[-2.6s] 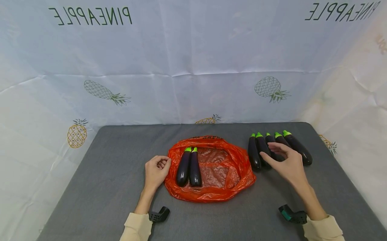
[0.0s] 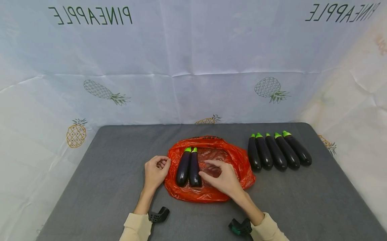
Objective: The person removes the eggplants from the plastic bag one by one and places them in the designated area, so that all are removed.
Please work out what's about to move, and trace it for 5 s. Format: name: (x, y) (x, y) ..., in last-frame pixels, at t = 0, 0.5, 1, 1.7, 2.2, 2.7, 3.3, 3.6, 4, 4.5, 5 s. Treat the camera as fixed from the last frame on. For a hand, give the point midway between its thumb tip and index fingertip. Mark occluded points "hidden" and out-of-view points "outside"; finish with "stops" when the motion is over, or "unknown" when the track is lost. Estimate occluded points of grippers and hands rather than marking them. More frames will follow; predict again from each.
dark purple eggplant: (195, 169) (195, 169) (194, 169) (195, 167) (196, 169) (196, 168) (199, 168) (201, 166) (207, 164) (214, 161) (220, 160)
right hand: (202, 170) (195, 171) (193, 172) (195, 170) (197, 172) (197, 173) (201, 173) (203, 171) (208, 167) (216, 164) (223, 165)

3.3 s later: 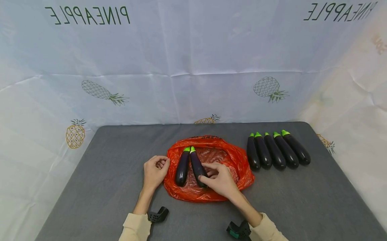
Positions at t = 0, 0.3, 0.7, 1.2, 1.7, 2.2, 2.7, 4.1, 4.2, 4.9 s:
dark purple eggplant: (198, 168) (200, 166) (206, 164) (213, 160) (219, 160) (227, 164) (237, 171) (266, 197) (268, 199) (269, 200)
right hand: (200, 173) (202, 171) (208, 167) (215, 164) (222, 165) (230, 169) (241, 177) (272, 204) (273, 206) (276, 206)

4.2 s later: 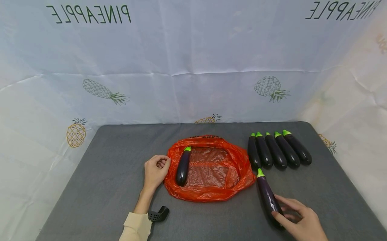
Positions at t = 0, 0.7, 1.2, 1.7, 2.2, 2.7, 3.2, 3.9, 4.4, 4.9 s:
right hand: (274, 206) (277, 206) (278, 201) (278, 198) (278, 197) (277, 191) (268, 183) (247, 179) (233, 175) (217, 173)

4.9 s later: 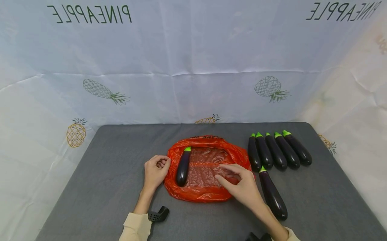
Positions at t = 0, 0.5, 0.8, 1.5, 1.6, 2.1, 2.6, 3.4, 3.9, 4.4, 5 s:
dark purple eggplant: (183, 167) (183, 167) (183, 167) (183, 167) (183, 167) (183, 167) (184, 167) (187, 168) (188, 168) (192, 163) (197, 162)
right hand: (217, 173) (207, 172) (201, 171) (185, 170) (184, 169) (180, 168) (182, 167) (186, 171) (187, 170) (191, 164) (197, 164)

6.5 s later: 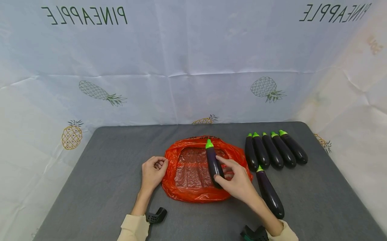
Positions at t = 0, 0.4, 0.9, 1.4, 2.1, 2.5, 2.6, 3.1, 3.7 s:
dark purple eggplant: (214, 165) (223, 165) (236, 166) (250, 169) (277, 182) (290, 192) (290, 194) (287, 194) hidden
right hand: (215, 168) (224, 169) (240, 171) (255, 174) (284, 187) (297, 196) (297, 197) (293, 198) unknown

